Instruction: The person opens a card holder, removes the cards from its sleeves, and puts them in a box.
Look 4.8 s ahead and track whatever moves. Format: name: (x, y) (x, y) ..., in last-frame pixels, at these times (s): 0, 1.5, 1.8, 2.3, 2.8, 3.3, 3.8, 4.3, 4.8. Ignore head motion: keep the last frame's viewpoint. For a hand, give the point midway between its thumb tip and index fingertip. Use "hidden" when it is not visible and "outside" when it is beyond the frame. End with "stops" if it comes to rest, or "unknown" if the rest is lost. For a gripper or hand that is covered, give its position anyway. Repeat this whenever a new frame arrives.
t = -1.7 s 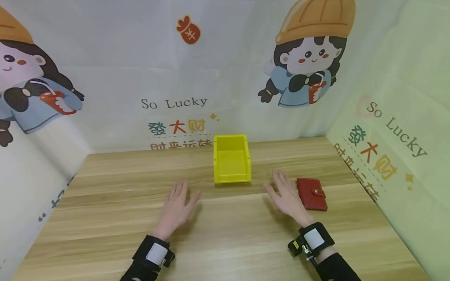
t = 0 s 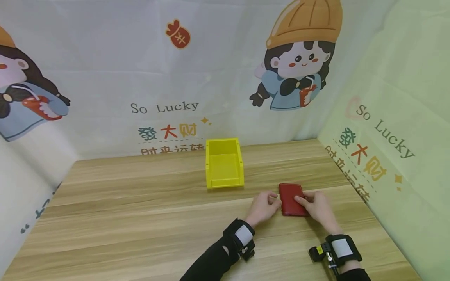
red card holder: (293, 200) (255, 211) (246, 215) (235, 218) (229, 220) (223, 222) stops
left hand: (270, 195) (241, 200) (233, 202) (223, 205) (217, 206) (209, 207) stops
right hand: (287, 193) (251, 202) (246, 206) (235, 211) (228, 214) (219, 215) stops

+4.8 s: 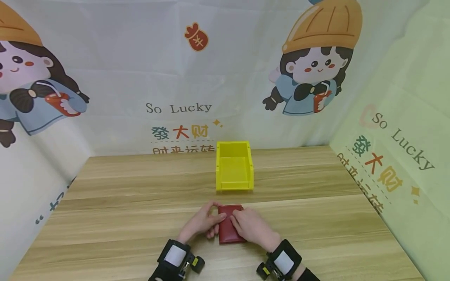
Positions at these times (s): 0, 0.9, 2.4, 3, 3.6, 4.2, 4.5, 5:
left hand: (220, 207) (220, 207) (219, 207) (220, 207) (221, 206) (225, 206) (223, 207) (210, 210)
right hand: (228, 215) (231, 213) (249, 211) (235, 214) (236, 211) (235, 211) (235, 215) (235, 218)

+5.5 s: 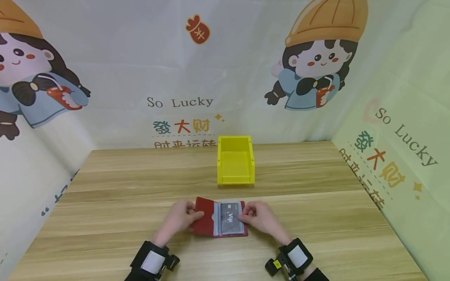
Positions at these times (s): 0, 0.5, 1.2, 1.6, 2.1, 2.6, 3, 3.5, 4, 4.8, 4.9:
black VIP card: (231, 218) (231, 218) (231, 218) (231, 218) (231, 218) (229, 218) (228, 217) (227, 218) (222, 217) (209, 203) (211, 201)
left hand: (199, 210) (195, 210) (211, 208) (217, 208) (216, 211) (215, 210) (217, 212) (215, 212) (212, 210) (201, 191) (202, 189)

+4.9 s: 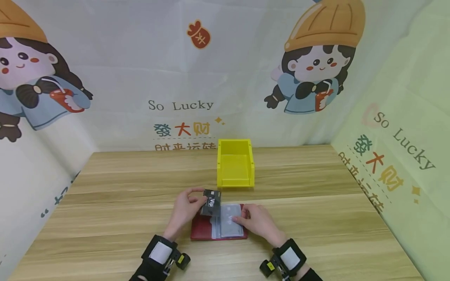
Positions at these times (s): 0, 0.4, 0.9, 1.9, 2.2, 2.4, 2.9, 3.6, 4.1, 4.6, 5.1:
black VIP card: (211, 203) (219, 199) (227, 200) (235, 169) (232, 166) (229, 167) (226, 170) (225, 172) stops
left hand: (202, 191) (209, 188) (214, 188) (221, 209) stops
right hand: (232, 214) (232, 214) (233, 200) (233, 171) (229, 163) (227, 162) (224, 166) (222, 168) (223, 168) (228, 177) (229, 202)

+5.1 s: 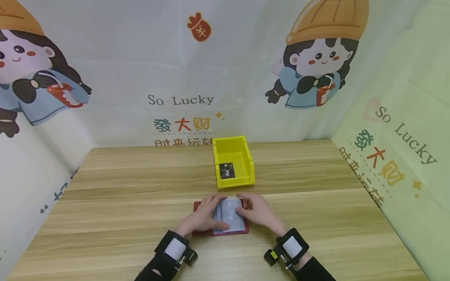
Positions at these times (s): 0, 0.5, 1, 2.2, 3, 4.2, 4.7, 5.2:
black VIP card: hidden hidden (232, 215) (232, 215) (232, 215) (231, 215) (220, 215) (214, 213)
left hand: (222, 206) (222, 205) (216, 194) (207, 200) (217, 204) (215, 207) (208, 204) (201, 203)

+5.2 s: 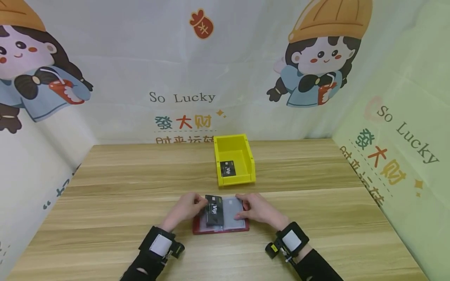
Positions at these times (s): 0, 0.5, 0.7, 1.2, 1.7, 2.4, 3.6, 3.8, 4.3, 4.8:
black VIP card: (214, 211) (219, 203) (221, 200) (225, 200) (231, 199) (238, 173) (229, 163) (227, 164) (226, 168) (227, 169)
left hand: (202, 200) (207, 196) (209, 194) (212, 193) (213, 196) (219, 203) stops
right hand: (229, 202) (230, 200) (229, 195) (224, 195) (229, 194) (236, 171) (225, 161) stops

